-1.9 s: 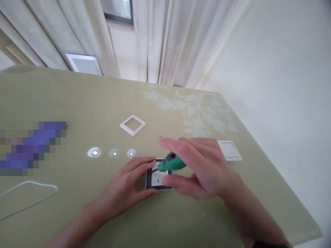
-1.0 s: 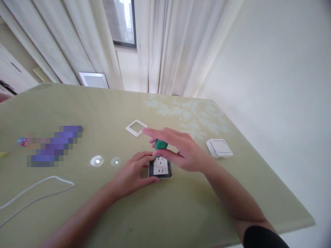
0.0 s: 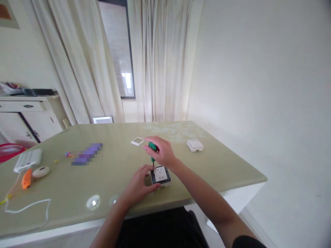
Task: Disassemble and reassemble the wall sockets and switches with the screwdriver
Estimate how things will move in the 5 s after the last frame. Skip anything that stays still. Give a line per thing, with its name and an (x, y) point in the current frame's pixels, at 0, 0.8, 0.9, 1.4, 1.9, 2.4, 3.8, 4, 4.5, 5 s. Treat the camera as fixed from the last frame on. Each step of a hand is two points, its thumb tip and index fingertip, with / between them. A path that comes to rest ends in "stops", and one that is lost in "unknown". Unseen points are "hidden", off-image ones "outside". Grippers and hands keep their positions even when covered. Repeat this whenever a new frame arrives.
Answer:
green-handled screwdriver: (153, 153) (151, 159) (150, 159) (150, 162) (152, 161) (156, 161) (153, 161) (154, 162) (154, 161) (151, 161)
wall socket box: (161, 176) (160, 184) stops
right hand: (144, 151)/(142, 144) (151, 148)/(140, 146) (151, 149)/(140, 146) (148, 152)/(139, 147) (147, 163)/(148, 154) (152, 164)/(156, 151) (157, 162)/(156, 156) (152, 165)/(158, 156) (150, 161)/(155, 153) (152, 166)/(152, 156)

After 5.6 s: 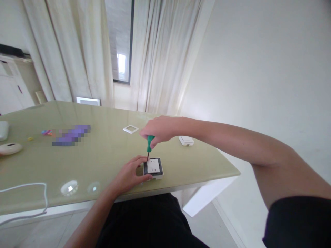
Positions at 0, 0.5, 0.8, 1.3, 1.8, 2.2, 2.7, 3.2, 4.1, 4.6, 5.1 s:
green-handled screwdriver: (149, 145) (150, 144) (151, 146) (152, 145) (152, 145) (152, 147) (150, 146) (159, 131) (174, 137) stops
wall socket box: (153, 167) (153, 167) (153, 167) (153, 168) (154, 168) (154, 168) (155, 168) (155, 167) (161, 169) stops
small metal screw: hidden hidden hidden hidden hidden hidden hidden (153, 134) hidden hidden (148, 142)
left hand: (151, 175)/(150, 161) (151, 175)/(150, 161) (150, 175)/(150, 161) (150, 175)/(150, 162) (150, 175)/(150, 163) (150, 175)/(150, 162) (150, 175)/(151, 163) (151, 175)/(151, 162) (148, 142)/(148, 138) stops
right hand: (151, 147)/(149, 140) (153, 147)/(151, 140) (149, 147)/(153, 139) (152, 148)/(153, 140) (151, 149)/(152, 141) (145, 148)/(156, 141) (147, 150)/(149, 143) (159, 135)/(162, 129) (176, 137)/(176, 140) stops

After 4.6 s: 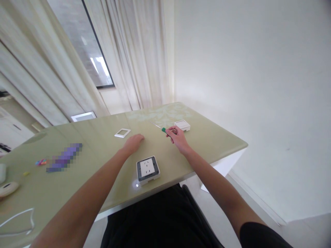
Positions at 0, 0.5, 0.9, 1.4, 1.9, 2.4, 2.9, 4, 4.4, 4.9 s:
green-handled screwdriver: (164, 130) (166, 130) (166, 130) (166, 131) (165, 130) (166, 130) (166, 130) (152, 140) (150, 141) (146, 145)
wall socket box: (148, 169) (148, 169) (148, 169) (148, 169) (148, 169) (148, 169) (148, 169) (141, 172) stops
small metal screw: hidden (141, 142) (155, 156) (156, 165) hidden hidden hidden hidden hidden hidden
left hand: (145, 143)/(145, 138) (145, 142)/(143, 138) (154, 153)/(156, 153) (155, 164)/(156, 164) (154, 164)/(156, 166) (156, 162)/(155, 164) (155, 162)/(155, 166) (148, 177)/(144, 161) stops
right hand: (165, 129)/(168, 131) (166, 129)/(169, 131) (166, 129)/(169, 132) (166, 129)/(169, 132) (166, 129)/(169, 132) (166, 129)/(169, 132) (166, 129)/(169, 132) (143, 136)/(149, 129) (142, 139)/(146, 129) (141, 142)/(139, 129)

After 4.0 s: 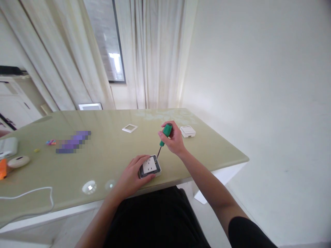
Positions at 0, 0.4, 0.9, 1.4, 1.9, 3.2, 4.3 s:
green-handled screwdriver: (164, 138) (162, 139) (160, 142) (156, 143) (156, 143) (158, 144) (159, 145)
right hand: (156, 133)/(162, 128) (155, 136)/(159, 128) (156, 138)/(155, 127) (155, 135)/(146, 128) (155, 134)/(147, 130) (151, 141)/(160, 137) (158, 148)/(159, 140)

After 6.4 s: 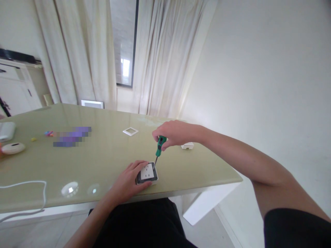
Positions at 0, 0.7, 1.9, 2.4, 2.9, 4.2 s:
green-handled screwdriver: (159, 148) (156, 149) (163, 144) (174, 150) (175, 152) (180, 149)
white square socket cover frame: (130, 132) (130, 132) (130, 132) (134, 130) (135, 146) (151, 169)
left hand: (149, 180)/(150, 164) (149, 180)/(149, 164) (148, 179)/(147, 163) (138, 138)/(137, 133) (136, 148)/(134, 145) (152, 178)/(153, 162)
right hand: (161, 151)/(160, 144) (161, 149)/(158, 145) (161, 143)/(170, 141) (179, 151)/(177, 157) (181, 151)/(178, 156) (188, 149)/(183, 152)

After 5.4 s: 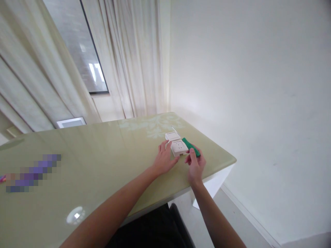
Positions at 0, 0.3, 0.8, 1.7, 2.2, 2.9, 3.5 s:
green-handled screwdriver: (187, 143) (153, 150) (130, 147) (130, 147) (136, 147) (129, 152) (135, 146)
left hand: (177, 153)/(173, 143) (154, 156)/(153, 155) (131, 150)/(130, 147) (129, 149)/(128, 147) unknown
right hand: (190, 148)/(189, 146) (157, 153)/(159, 148) (133, 140)/(132, 142) (132, 142)/(132, 142) (136, 140)/(135, 141) (131, 144)/(131, 144) (130, 146)/(132, 145)

